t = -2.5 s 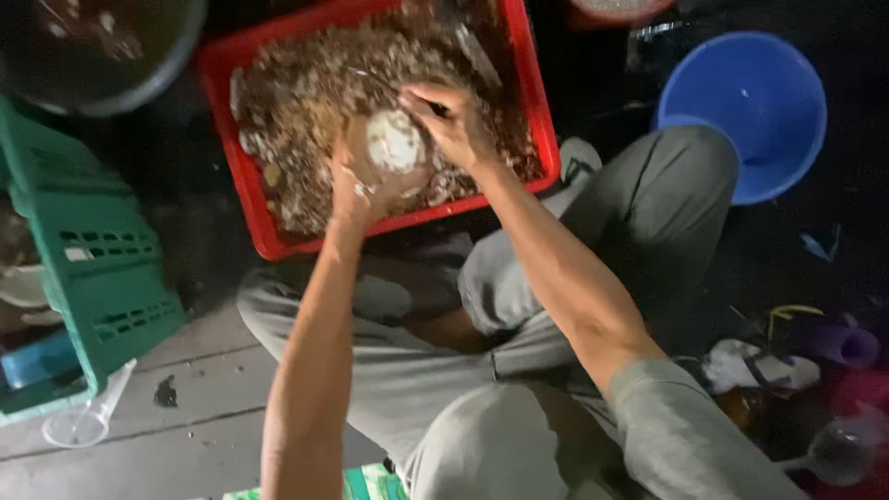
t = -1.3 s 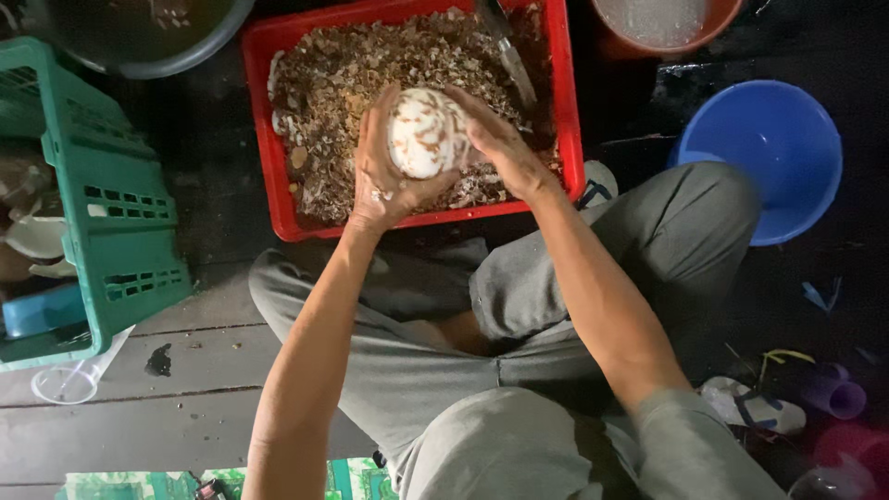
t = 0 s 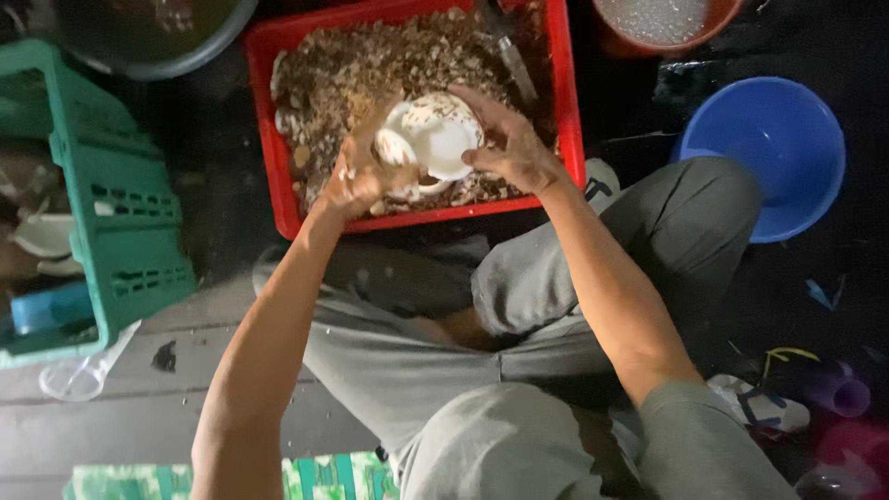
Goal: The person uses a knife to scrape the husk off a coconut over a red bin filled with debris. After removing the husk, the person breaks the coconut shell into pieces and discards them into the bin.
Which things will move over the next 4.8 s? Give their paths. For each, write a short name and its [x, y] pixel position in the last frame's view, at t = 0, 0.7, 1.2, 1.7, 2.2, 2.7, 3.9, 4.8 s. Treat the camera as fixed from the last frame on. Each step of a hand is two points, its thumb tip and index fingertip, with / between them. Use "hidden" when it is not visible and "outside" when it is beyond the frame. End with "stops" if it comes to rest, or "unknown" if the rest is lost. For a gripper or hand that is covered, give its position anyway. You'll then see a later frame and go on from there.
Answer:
peeled white coconut: [432, 139] [456, 135] [459, 132] [461, 119] [466, 119] [510, 94] [534, 81] [534, 81]
white coconut flesh piece: hidden hidden hidden hidden hidden [369, 180] [450, 169] [597, 55]
left hand: [426, 172]/[398, 94] [469, 189]/[441, 96] [455, 170]/[417, 86] [422, 148]/[362, 100] [391, 144]/[379, 112] [333, 170]/[369, 132] [424, 163]/[421, 149] [517, 105]/[481, 47]
right hand: [466, 158]/[458, 89] [476, 131]/[471, 89] [491, 97]/[493, 84] [528, 80]/[525, 68] [544, 63]/[542, 57] [548, 65]/[547, 61] [436, 152]/[433, 122] [623, 48]/[604, 44]

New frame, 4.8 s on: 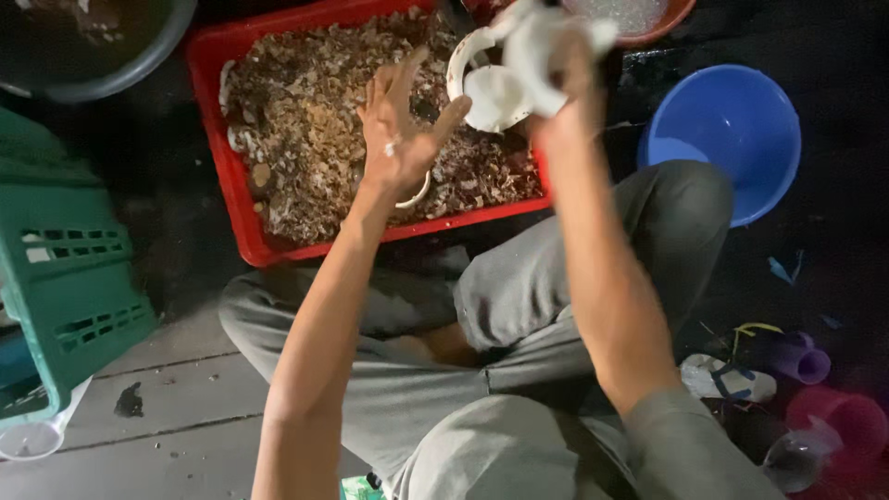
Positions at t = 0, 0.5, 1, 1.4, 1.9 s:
peeled white coconut: [489, 89] [494, 110] [470, 76] [397, 112] [326, 137]
white coconut flesh piece: [545, 53] [646, 24] hidden hidden hidden
left hand: [465, 114]/[422, 54] [463, 101]/[442, 71] [427, 69]/[435, 42] [335, 52]/[340, 47] [249, 106]/[247, 101]
right hand: [569, 45]/[550, 40] [676, 22]/[659, 30] unknown

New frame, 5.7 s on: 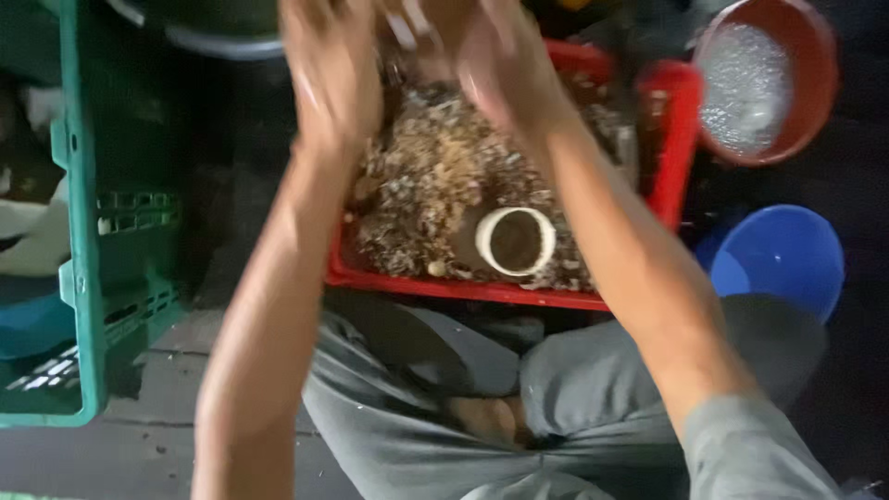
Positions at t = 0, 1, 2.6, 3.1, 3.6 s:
brown coconut with white spots: [424, 31] [541, 240] stops
pale brown coconut: hidden hidden outside [364, 4] outside
left hand: [409, 56]/outside [512, 204]/[479, 140] outside [387, 35]/outside [64, 119]/[4, 103]
right hand: [512, 12]/[442, 19] [593, 189]/[592, 177] [624, 177]/[627, 177] [624, 176]/[627, 172] [641, 184]/[643, 180]

